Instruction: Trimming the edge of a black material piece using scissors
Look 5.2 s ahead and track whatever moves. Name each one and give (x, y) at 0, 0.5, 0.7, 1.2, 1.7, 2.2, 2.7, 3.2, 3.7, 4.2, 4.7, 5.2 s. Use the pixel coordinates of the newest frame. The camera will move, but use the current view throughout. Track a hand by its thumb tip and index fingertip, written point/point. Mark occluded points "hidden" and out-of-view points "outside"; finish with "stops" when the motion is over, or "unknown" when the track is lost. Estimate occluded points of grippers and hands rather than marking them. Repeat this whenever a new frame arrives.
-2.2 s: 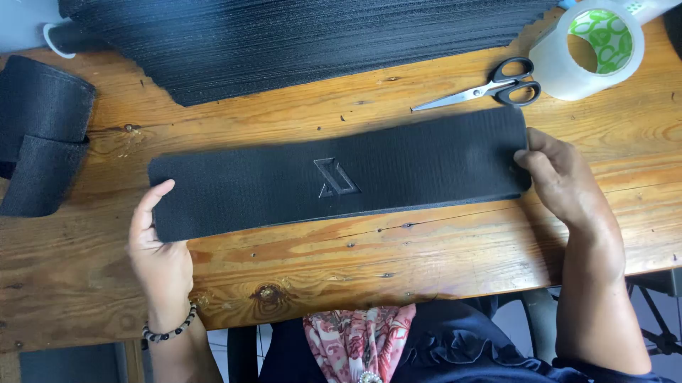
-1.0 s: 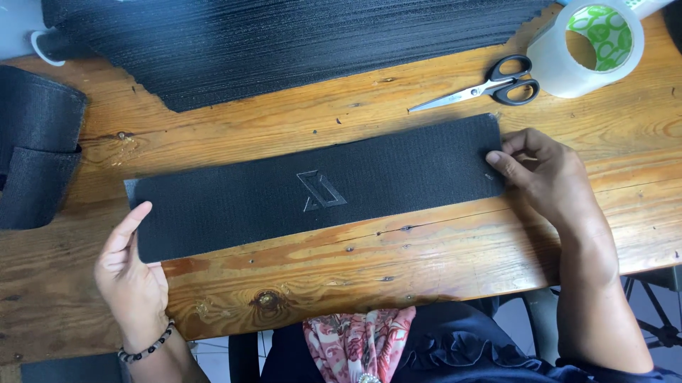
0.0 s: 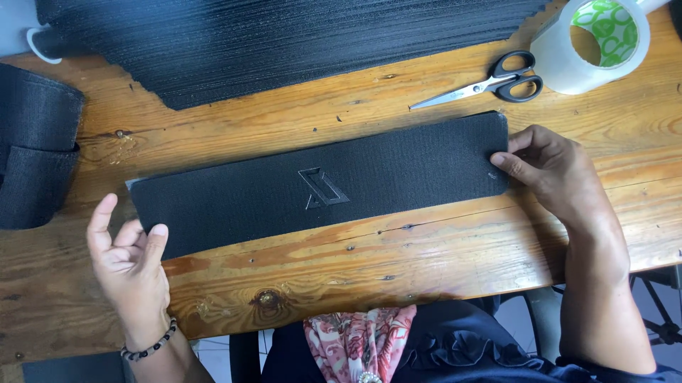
right hand: (495, 159)/(506, 155) (497, 158)/(510, 113) (497, 158)/(497, 140) (501, 153)/(504, 148) (502, 149)/(507, 153) (503, 147)/(509, 157) (501, 148)/(507, 158) (500, 149)/(505, 159) (494, 149)/(504, 161) (494, 149)/(506, 163) (492, 148)/(512, 163) (491, 150)/(500, 158)

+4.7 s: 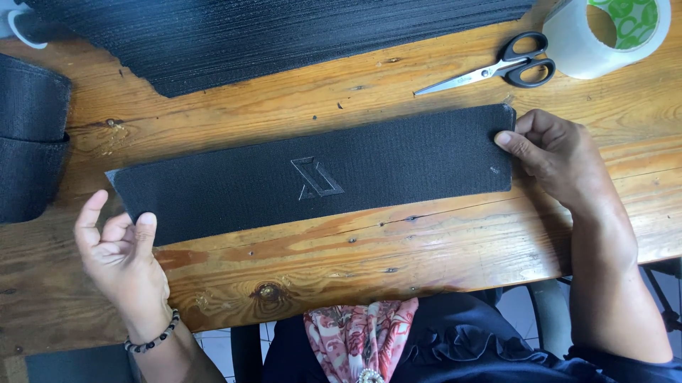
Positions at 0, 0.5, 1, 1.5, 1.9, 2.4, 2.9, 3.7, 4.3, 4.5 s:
black fabric strip with logo: (317, 178) (316, 178) (316, 179) (318, 178) (317, 178) (313, 179) (314, 178) (284, 192) (282, 190) (282, 186)
left hand: (151, 215)/(100, 198) (152, 216)/(98, 197) (150, 216)/(98, 196) (150, 215)/(99, 198) (149, 214)/(97, 198) (145, 216)/(93, 201) (146, 214)/(94, 201) (265, 185)/(246, 148) (422, 128)/(423, 110) (410, 126)/(418, 118)
right hand: (499, 135)/(520, 151) (498, 137)/(508, 145) (499, 137)/(509, 144) (502, 135)/(508, 144) (499, 135)/(512, 146) (494, 139)/(507, 149) (493, 140)/(509, 150) (457, 135)/(469, 139) (471, 134)/(455, 145) (474, 145)/(444, 148)

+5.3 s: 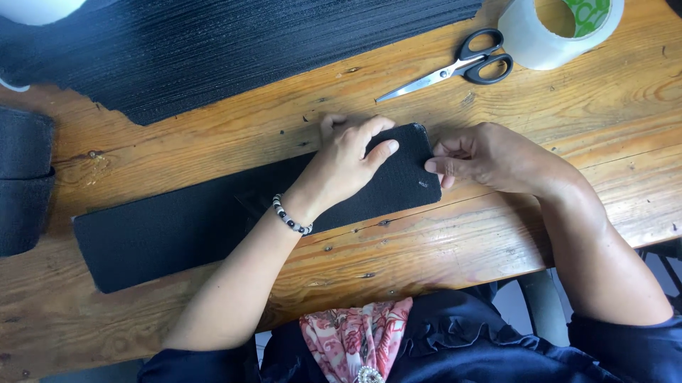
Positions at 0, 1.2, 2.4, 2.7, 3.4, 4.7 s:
left hand: (395, 144)/(394, 133) (395, 148)/(397, 132) (401, 136)/(392, 142) (399, 132)/(394, 143) (395, 130)/(391, 140) (405, 148)/(401, 118)

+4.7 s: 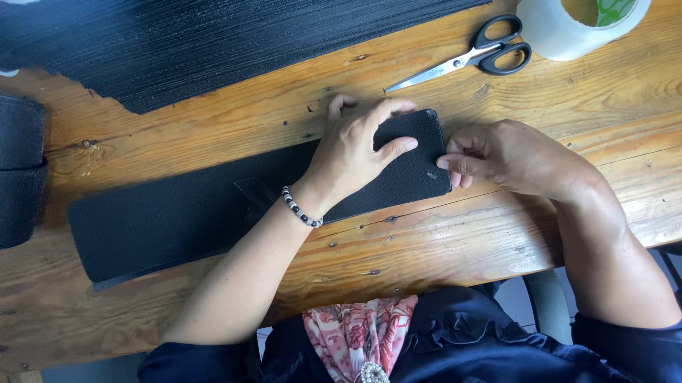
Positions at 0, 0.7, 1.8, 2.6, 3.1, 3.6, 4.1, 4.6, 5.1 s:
black fabric strip with logo: (261, 199) (264, 202) (261, 201) (250, 196) stops
left hand: (415, 141)/(411, 110) (419, 135)/(407, 119) (424, 127)/(392, 128) (408, 118)/(387, 95) (404, 109)/(385, 86) (407, 110)/(388, 90) (404, 106)/(381, 92) (397, 96)/(386, 91) (398, 96)/(377, 100)
right hand: (439, 163)/(457, 185) (440, 161)/(458, 181) (440, 160)/(459, 183) (430, 133)/(446, 158) (437, 147)/(453, 169) (451, 136)/(452, 165) (439, 151)/(451, 165) (433, 148)/(446, 168) (434, 145)/(446, 170)

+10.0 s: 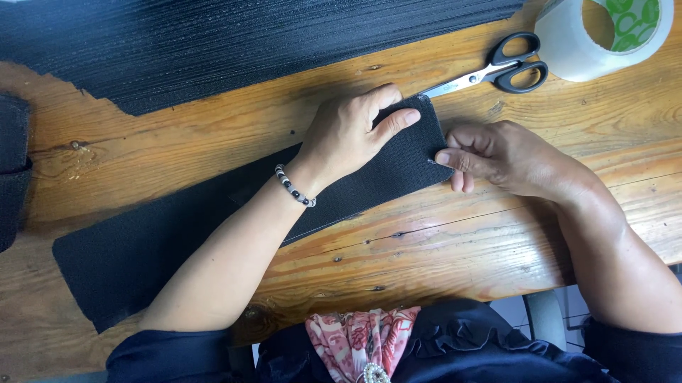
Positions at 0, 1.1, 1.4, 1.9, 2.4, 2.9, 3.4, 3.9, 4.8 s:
black fabric strip with logo: (252, 207) (254, 207) (255, 209) (258, 209) (260, 210) (261, 211) (258, 211) (257, 232) (260, 236)
left hand: (415, 115)/(390, 120) (415, 117)/(396, 111) (422, 132)/(397, 102) (423, 120)/(398, 111) (424, 123)/(396, 116) (422, 122)/(401, 110) (408, 109)/(389, 100) (409, 134)/(382, 122) (408, 137)/(391, 128)
right hand: (439, 160)/(462, 177) (447, 162)/(465, 186) (446, 162)/(465, 185) (448, 164)/(471, 189) (446, 154)/(476, 179) (484, 109)/(496, 108) (465, 115)/(453, 115) (416, 171)/(447, 189) (432, 170)/(463, 167)

